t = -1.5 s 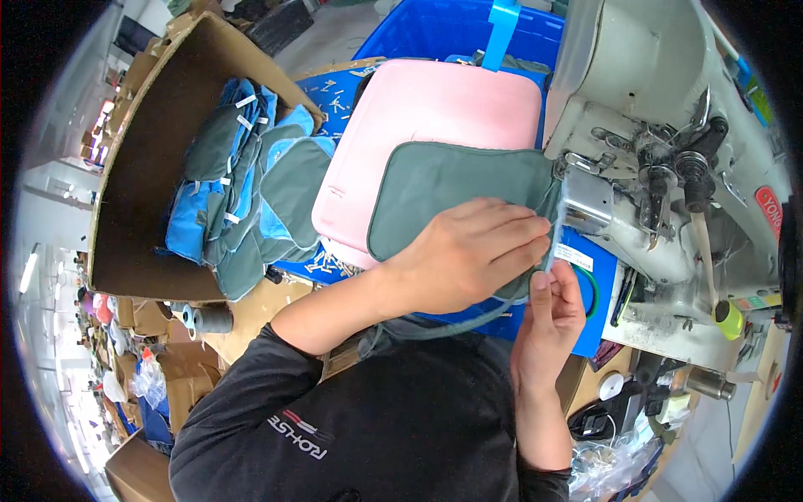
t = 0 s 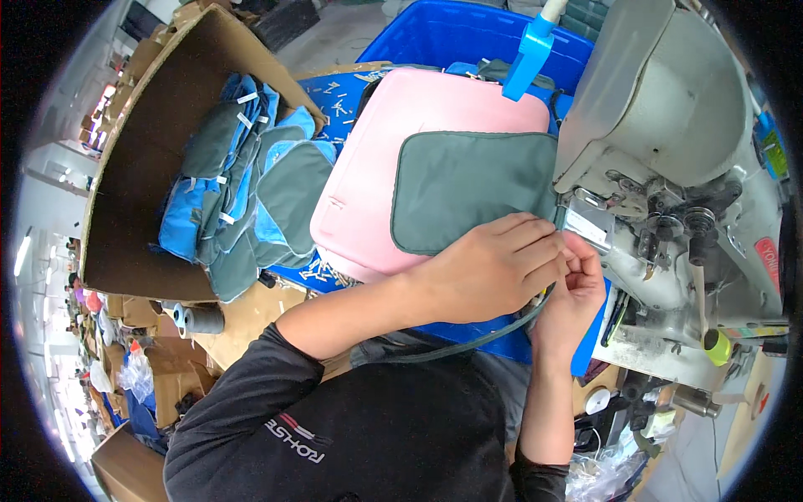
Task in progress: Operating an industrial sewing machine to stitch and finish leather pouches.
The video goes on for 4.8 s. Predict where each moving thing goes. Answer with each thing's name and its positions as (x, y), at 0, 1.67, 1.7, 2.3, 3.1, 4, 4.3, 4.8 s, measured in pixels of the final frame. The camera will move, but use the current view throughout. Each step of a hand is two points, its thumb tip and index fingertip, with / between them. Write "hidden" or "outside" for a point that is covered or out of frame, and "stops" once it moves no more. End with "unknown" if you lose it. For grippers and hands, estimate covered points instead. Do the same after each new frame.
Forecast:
dark green fabric pouch panel: (477, 201) (479, 193) (477, 192) (475, 182) (462, 183) (472, 234) (480, 239) (481, 236)
dark green piping strip: (483, 340) (496, 292) (495, 294) (489, 295) (496, 290) (502, 290) (497, 300) (496, 310)
left hand: (534, 283)/(556, 258) (521, 259)/(542, 247) (521, 261)/(542, 248) (528, 256)/(548, 239) (522, 240)/(546, 235) (524, 246)/(551, 236) (533, 249)/(557, 235) (532, 264)/(552, 249)
right hand: (551, 251)/(561, 236) (533, 262)/(532, 267) (531, 259)/(531, 264) (538, 241)/(536, 237) (535, 242)/(534, 248) (544, 235)/(537, 245) (555, 239)/(550, 246) (535, 265)/(543, 248)

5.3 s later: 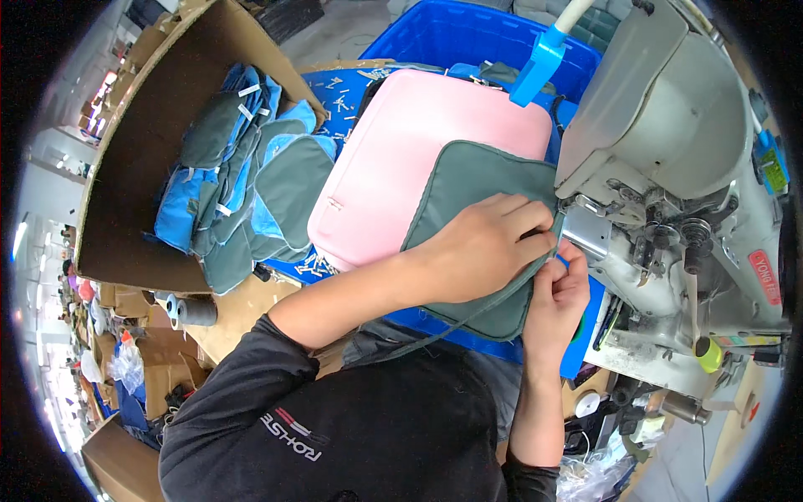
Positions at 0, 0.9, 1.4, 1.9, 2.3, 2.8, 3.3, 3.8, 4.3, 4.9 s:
dark green piping strip: (502, 297) (497, 297) (526, 281) (521, 281) (407, 319) (424, 325) (427, 323) (428, 324) (432, 318) (529, 249)
scissors with green and yellow handles: (567, 313) (555, 299) (588, 341) (570, 327) (560, 349) (544, 350) (549, 348) (548, 349) (550, 337) (540, 333)
left hand: (529, 259)/(545, 242) (549, 249)/(542, 260) (541, 272)/(537, 283) (533, 274)/(529, 287) (549, 249)/(528, 262) (558, 245)/(549, 268) (559, 249)/(550, 272) (561, 249)/(541, 274) (549, 253)/(529, 270) (529, 253)/(529, 242)
right hand: (544, 256)/(551, 238) (550, 335)/(569, 302) (589, 374)/(589, 358) (552, 352)/(580, 334) (565, 385)/(535, 349) (553, 381)/(516, 355) (567, 378)/(520, 366) (568, 376)/(519, 367) (578, 351)/(533, 352) (529, 354)/(510, 363)

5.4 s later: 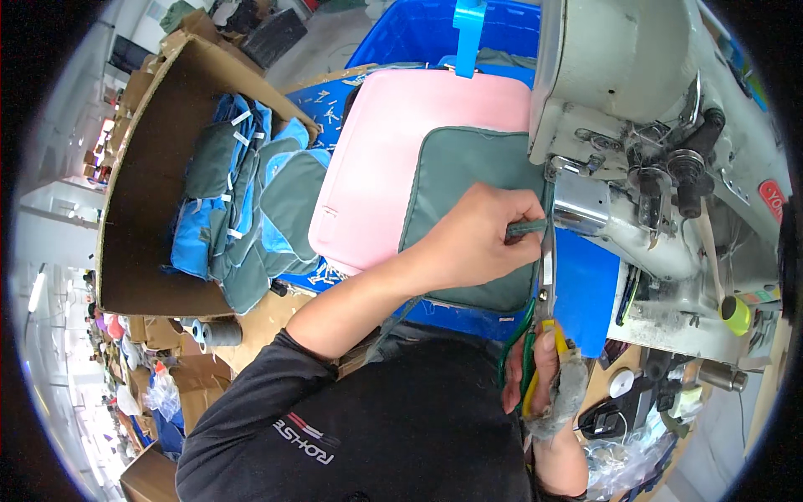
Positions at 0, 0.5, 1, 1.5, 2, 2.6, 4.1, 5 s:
dark green piping strip: (524, 227) (515, 217) (519, 212) (400, 310) stops
scissors with green and yellow handles: (543, 311) (565, 316) (538, 306) (538, 306) (538, 306) (605, 300) (579, 258) (588, 306)
left hand: (534, 238)/(534, 232) (525, 232)/(526, 222) (522, 227)/(523, 211) (533, 195)/(530, 174) (517, 309)/(537, 276) (516, 333)/(521, 310) unknown
right hand: (548, 330)/(531, 342) (581, 343)/(551, 339) (545, 289)/(573, 257) (558, 247)/(563, 240) (573, 286)/(581, 267) (647, 331)/(652, 322) (618, 316)/(647, 284) (608, 346)/(635, 323)

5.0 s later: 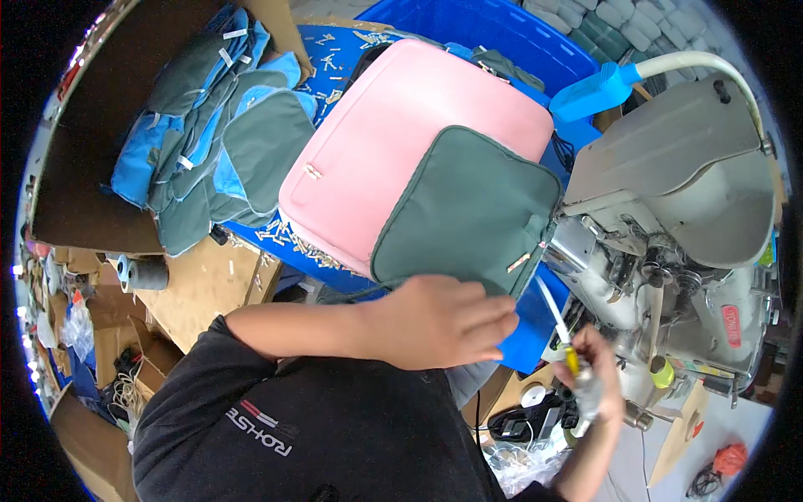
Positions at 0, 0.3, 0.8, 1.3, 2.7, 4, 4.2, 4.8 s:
dark green fabric pouch panel: (468, 216) (472, 227) (468, 227) (473, 227) stops
scissors with green and yellow handles: (566, 341) (519, 335) stops
left hand: (490, 335)/(502, 310) (530, 250)/(525, 199) (514, 236)/(513, 206) (526, 253)/(515, 249) (537, 249)/(532, 238) (536, 248)/(522, 256) (535, 251)/(524, 253) (537, 247)/(516, 256)
right hand: (547, 367)/(574, 353) (523, 331)/(540, 310) (524, 263)/(543, 245) (524, 275)/(537, 276) (531, 273)/(541, 261) (542, 259)/(536, 257) stops

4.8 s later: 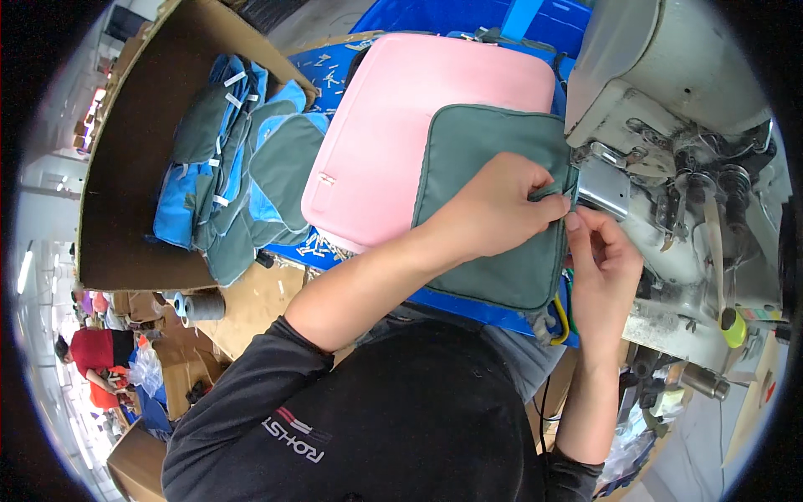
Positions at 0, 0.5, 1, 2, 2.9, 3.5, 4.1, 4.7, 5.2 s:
dark green fabric pouch panel: (493, 203) (493, 204) (491, 203) (489, 203) (489, 201) (489, 197) (499, 177) (490, 169) (503, 143)
left hand: (565, 204)/(546, 220) (561, 202)/(541, 209) (557, 214)/(548, 206) (556, 209)/(549, 198) (521, 230)/(561, 211) (533, 232)/(539, 222) (543, 212)/(561, 188) (537, 253)/(565, 208) (495, 226)/(530, 195)
right hand: (571, 217)/(568, 218) (574, 213)/(566, 218) (571, 216)/(566, 223) (573, 211)/(563, 219) (564, 218)/(563, 227) (556, 226)/(556, 206) (574, 213)/(568, 197) (574, 207)/(564, 196) (566, 262)/(568, 253)

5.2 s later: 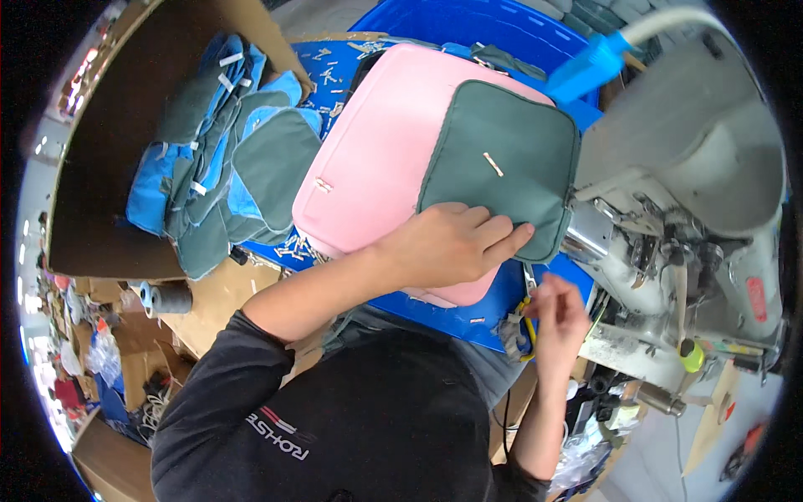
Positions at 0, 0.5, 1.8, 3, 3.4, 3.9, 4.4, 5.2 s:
dark green fabric pouch panel: (502, 173) (502, 168) (438, 186) (435, 314) (424, 297) (424, 284) (324, 256) hidden
dark green piping strip: (312, 341) (312, 341) (312, 341) (312, 341) (312, 341) (312, 341) (327, 300) (359, 226)
scissors with green and yellow handles: (528, 301) (534, 296) (539, 293) hidden hidden (515, 356) stops
left hand: (483, 251)/(520, 226) (485, 249)/(519, 224) (442, 191)/(442, 151) (455, 255)/(452, 226) (483, 231)/(459, 223) (345, 258)/(358, 181) (238, 216)/(246, 204) (306, 192)/(336, 197)
right hand: (542, 287)/(544, 279) (533, 344)/(551, 313) (538, 330)/(557, 314) (537, 314)/(555, 304) (535, 304)/(559, 297) (513, 262)/(513, 258) (420, 218)/(436, 242) (382, 267)/(384, 251)

